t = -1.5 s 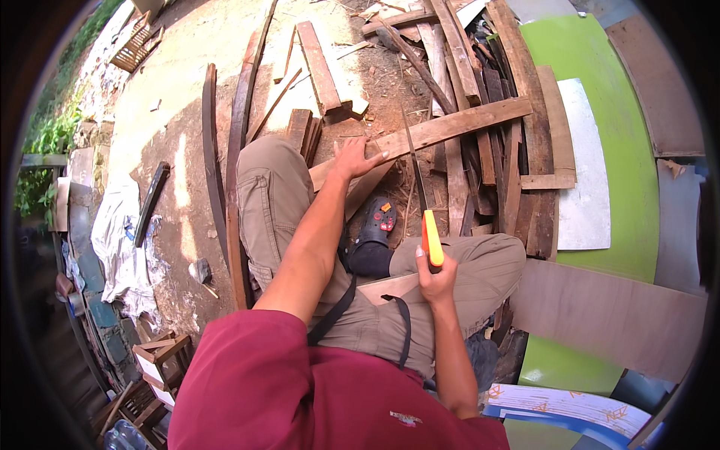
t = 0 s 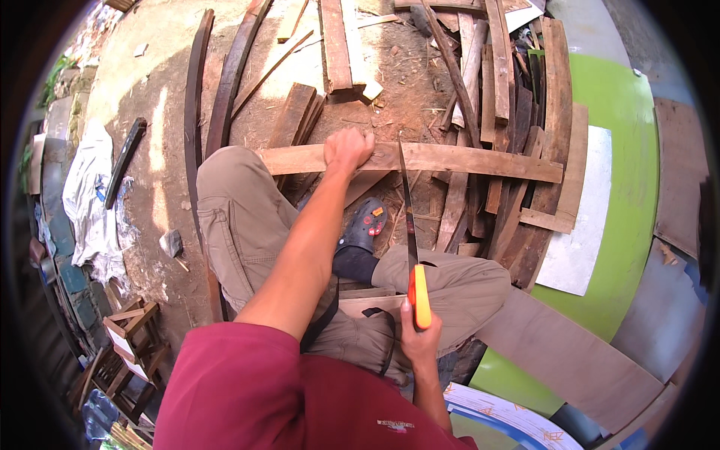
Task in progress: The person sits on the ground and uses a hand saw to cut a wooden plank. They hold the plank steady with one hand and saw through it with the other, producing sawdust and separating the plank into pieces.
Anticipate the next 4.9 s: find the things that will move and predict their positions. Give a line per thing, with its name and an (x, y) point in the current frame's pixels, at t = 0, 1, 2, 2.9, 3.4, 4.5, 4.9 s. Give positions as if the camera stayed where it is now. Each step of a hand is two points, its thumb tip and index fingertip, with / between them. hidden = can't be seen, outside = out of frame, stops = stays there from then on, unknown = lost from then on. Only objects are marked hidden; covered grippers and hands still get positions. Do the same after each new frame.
hand saw with orange and yellow handle: (415, 261) (418, 233) (412, 165) (408, 148) (415, 197) (411, 159) (424, 260)
light brown wooden plank: (399, 156) (398, 164) (396, 162) (391, 157) (395, 164) (390, 160) (388, 170)
right hand: (405, 300)/(405, 307) (410, 270)/(410, 284) (412, 207)/(411, 222) (404, 189)/(404, 203) (413, 237)/(411, 252) (407, 201)/(407, 216) (420, 309)/(419, 318)

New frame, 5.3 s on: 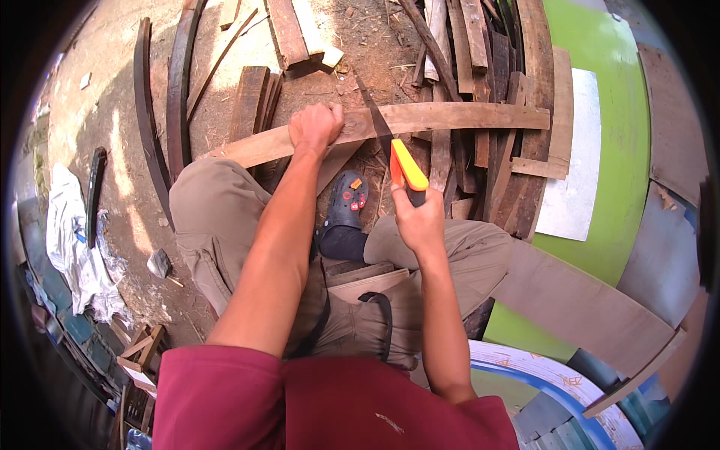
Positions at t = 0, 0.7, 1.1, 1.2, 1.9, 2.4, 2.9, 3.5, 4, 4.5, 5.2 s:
hand saw with orange and yellow handle: (393, 144) (388, 142) (391, 154) (404, 194) (377, 122) (428, 232) (442, 215) (444, 219) (439, 218) (436, 213) (412, 220)
light brown wooden plank: (371, 123) (366, 131) (366, 127) (368, 127) (366, 129) (386, 121) (400, 120) (407, 139) (404, 150) (404, 154) (393, 171)
left hand: (336, 106)/(320, 119) (340, 111)/(324, 125) (336, 108)/(322, 122) (336, 110)/(322, 124) (335, 110)/(321, 125) (337, 104)/(320, 116) (360, 143)/(331, 116) (356, 162)/(353, 133) (351, 181)/(349, 141) (363, 144)/(342, 146) (346, 152)/(339, 160)
right hand: (393, 187)/(398, 205) (391, 189)/(394, 206) (392, 196)/(395, 212) (406, 247)/(409, 261) (371, 159)/(373, 167) (413, 284)/(413, 291) (416, 259)/(413, 266) (417, 256)/(414, 265) (414, 259)/(410, 265) (412, 256)/(408, 263) (400, 262)/(404, 275)

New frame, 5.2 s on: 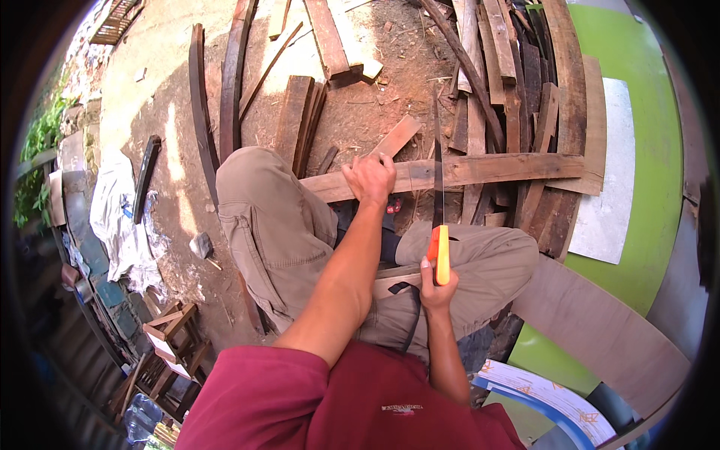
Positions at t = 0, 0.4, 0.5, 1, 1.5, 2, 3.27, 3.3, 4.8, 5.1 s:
hand saw with orange and yellow handle: (439, 219) (434, 231) (435, 240) (442, 224) (440, 210) (436, 216) (461, 251) (464, 251) (446, 208) (453, 212)
light brown wooden plank: (428, 174) (433, 164) (432, 162) (437, 172) (441, 172) (437, 172) (429, 139) (432, 138) (430, 144) (420, 138)
left hand: (383, 154)/(377, 162) (385, 147)/(378, 157) (388, 143)/(380, 154) (395, 146)/(388, 164) (394, 148)/(390, 167) (396, 147)/(391, 166) (390, 162)/(379, 141) (393, 156)/(377, 136) (392, 149)/(377, 146) (376, 168)/(371, 136)

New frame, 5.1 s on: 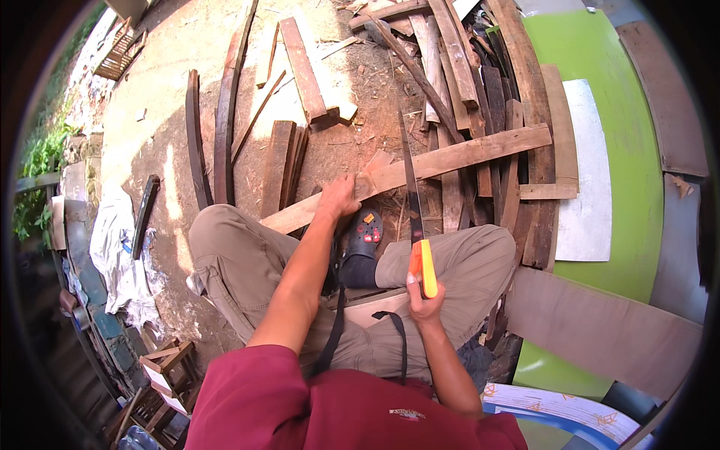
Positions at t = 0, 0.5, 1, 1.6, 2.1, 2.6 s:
hand saw with orange and yellow handle: (417, 229) (455, 271) (557, 240) (529, 205) stops
light brown wooden plank: (396, 174) (304, 175) (290, 197) (350, 144) (324, 123) (227, 145)
light brown wooden plank piece: hidden (471, 159) (471, 159) (471, 159) (466, 152) (455, 155)
left hand: (357, 205)/(351, 176) (326, 186)/(307, 146) (312, 175)/(241, 84) (392, 103)/(338, 51) (369, 94)/(304, 48) (225, 92)/(176, 82)
right hand: (410, 277)/(413, 286) (418, 277)/(415, 284) (513, 221)/(523, 216) (479, 218)/(494, 218) (434, 163)/(434, 139) (435, 161)/(427, 138)

